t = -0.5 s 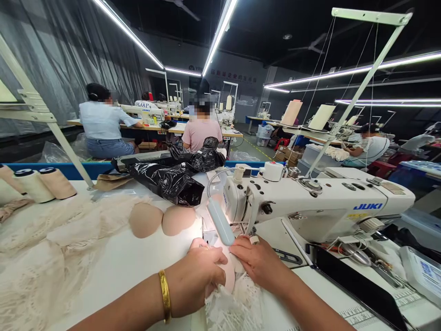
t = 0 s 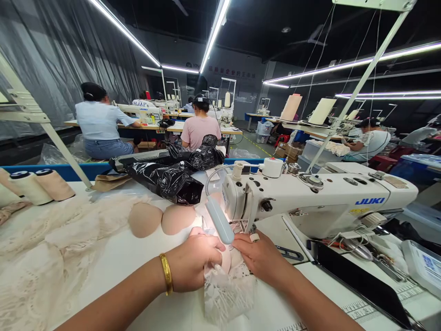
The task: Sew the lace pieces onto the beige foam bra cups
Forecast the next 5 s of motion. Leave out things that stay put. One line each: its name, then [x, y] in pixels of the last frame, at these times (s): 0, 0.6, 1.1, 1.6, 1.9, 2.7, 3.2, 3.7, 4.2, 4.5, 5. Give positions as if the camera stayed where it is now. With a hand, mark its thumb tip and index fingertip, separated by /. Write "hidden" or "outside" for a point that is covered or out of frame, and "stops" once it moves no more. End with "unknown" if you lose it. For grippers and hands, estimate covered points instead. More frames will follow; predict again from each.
beige foam cup with lace overlay: [226, 269] [225, 267] [221, 259] [222, 260] [216, 253] [224, 260] [224, 254] stops
left hand: [211, 272]/[218, 282] [196, 270]/[210, 272] [201, 255]/[209, 256] [200, 258]/[210, 258] [209, 261]/[215, 254] [199, 264]/[218, 271] [207, 255]/[216, 260] [201, 254]/[215, 257] stops

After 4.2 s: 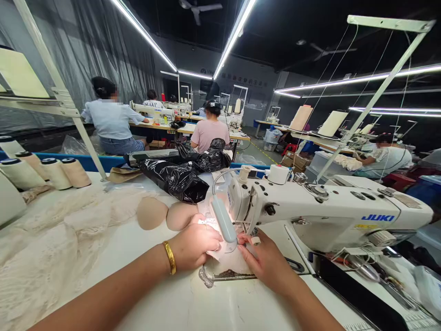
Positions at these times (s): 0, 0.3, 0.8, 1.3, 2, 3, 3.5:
beige foam cup with lace overlay: [225, 252] [226, 252] [225, 251] [221, 245] [216, 236] [209, 219] [207, 230]
left hand: [207, 250]/[218, 254] [208, 251]/[219, 255] [205, 252]/[218, 256] [211, 258]/[217, 254] [217, 263]/[213, 262] [183, 184]/[183, 183] [201, 263]/[208, 269]
right hand: [243, 245]/[240, 246] [243, 245]/[239, 246] [243, 247]/[240, 248] [242, 252]/[236, 246] [236, 260]/[228, 261] [236, 254]/[228, 249] [236, 252]/[228, 247]

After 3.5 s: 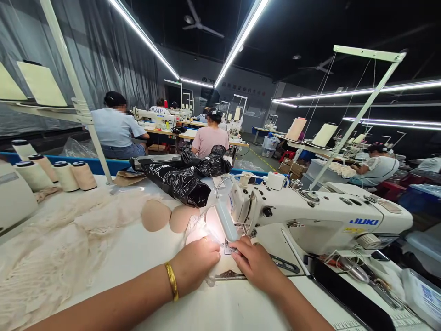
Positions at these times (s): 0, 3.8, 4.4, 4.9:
beige foam cup with lace overlay: [209, 232] outside hidden hidden
cream lace piece: hidden [179, 312] [182, 289] [182, 300]
black thread snips: [283, 264] [231, 297] [263, 280] [283, 272]
left hand: [204, 263]/[210, 268] outside/[191, 284] [116, 249]/[124, 224] [180, 286]/[177, 299]
right hand: [236, 253]/[229, 249] [229, 300]/[230, 294] [263, 281]/[264, 273] [197, 309]/[183, 284]

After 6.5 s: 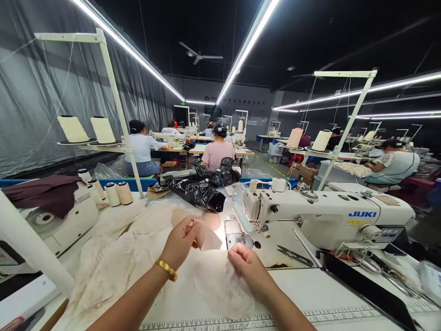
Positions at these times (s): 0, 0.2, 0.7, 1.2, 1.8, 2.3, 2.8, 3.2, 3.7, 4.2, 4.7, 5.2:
cream lace piece: [222, 280] [225, 281] [234, 300] [237, 299] [228, 290] [228, 290] [228, 290] [228, 290] [228, 290] [215, 290] [230, 283] [234, 277]
beige foam bra cup: [205, 234] [209, 253] [222, 258] [221, 257] [227, 248] [232, 253] [231, 255] [231, 254] [226, 243] [223, 239] [226, 267] [234, 268]
black thread snips: [295, 256] [295, 256] [295, 256] [295, 256] [288, 253] [245, 257] [241, 258] [241, 259] [264, 252] [277, 257] stops
left hand: [199, 220]/[201, 219] [207, 237]/[207, 233] [211, 246]/[217, 263] [216, 256]/[217, 263] [228, 240]/[225, 247] [234, 250]/[234, 255] [233, 252]/[233, 259] [234, 250]/[235, 257] [222, 237]/[221, 245] [221, 241]/[219, 242] [229, 255]/[237, 269] [234, 263]/[240, 270]
right hand: [227, 248]/[233, 261] [233, 245]/[230, 260] [228, 262]/[229, 267] [225, 266]/[225, 269] [294, 255]/[291, 258] [242, 262]/[242, 263] [241, 259]/[239, 263] [242, 259]/[240, 266] [261, 255]/[263, 253] [232, 307]/[232, 318] [240, 258]/[243, 270] [243, 258]/[239, 251]

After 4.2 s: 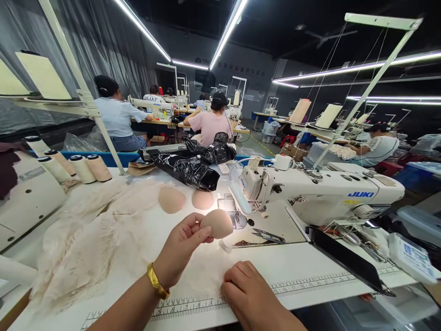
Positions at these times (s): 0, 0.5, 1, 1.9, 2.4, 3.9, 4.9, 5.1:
cream lace piece: [207, 274] [225, 273] [230, 264] [231, 265] [231, 261] [229, 268] [223, 274] [226, 274]
beige foam bra cup: [217, 223] [221, 256] [229, 255] [230, 257] [231, 256] [224, 264] [221, 269] [224, 266]
left hand: [215, 226]/[211, 225] [224, 243]/[232, 255] [230, 250]/[235, 254] [233, 254]/[231, 254] [231, 255]/[232, 246] [218, 281]/[222, 264] [225, 257]/[223, 259] [225, 256]/[222, 259]
right hand: [225, 288]/[224, 298] [235, 243]/[238, 255] [240, 244]/[233, 233] [241, 239]/[237, 234] [245, 238]/[238, 231] [250, 241]/[248, 244] [239, 252]/[233, 242] [239, 246]/[237, 242]

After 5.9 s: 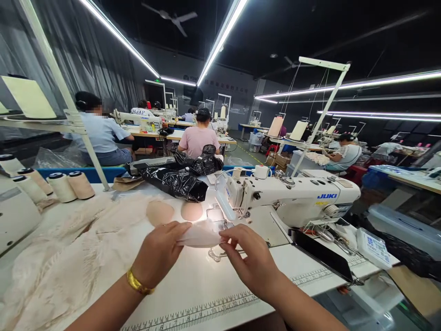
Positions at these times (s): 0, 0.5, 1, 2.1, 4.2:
cream lace piece: [201, 235] [198, 236] [205, 235] [207, 234] [195, 261]
beige foam bra cup: [203, 234] [213, 237] [219, 240] [221, 239] [207, 260]
left hand: [181, 234]/[191, 230] [207, 247]/[207, 255] [217, 242]/[217, 250] [221, 239]/[221, 244] [202, 273]/[215, 274]
right hand: [227, 242]/[219, 236] [224, 245]/[224, 253] [236, 241]/[227, 246] [236, 240]/[228, 244] [216, 262]/[219, 246]

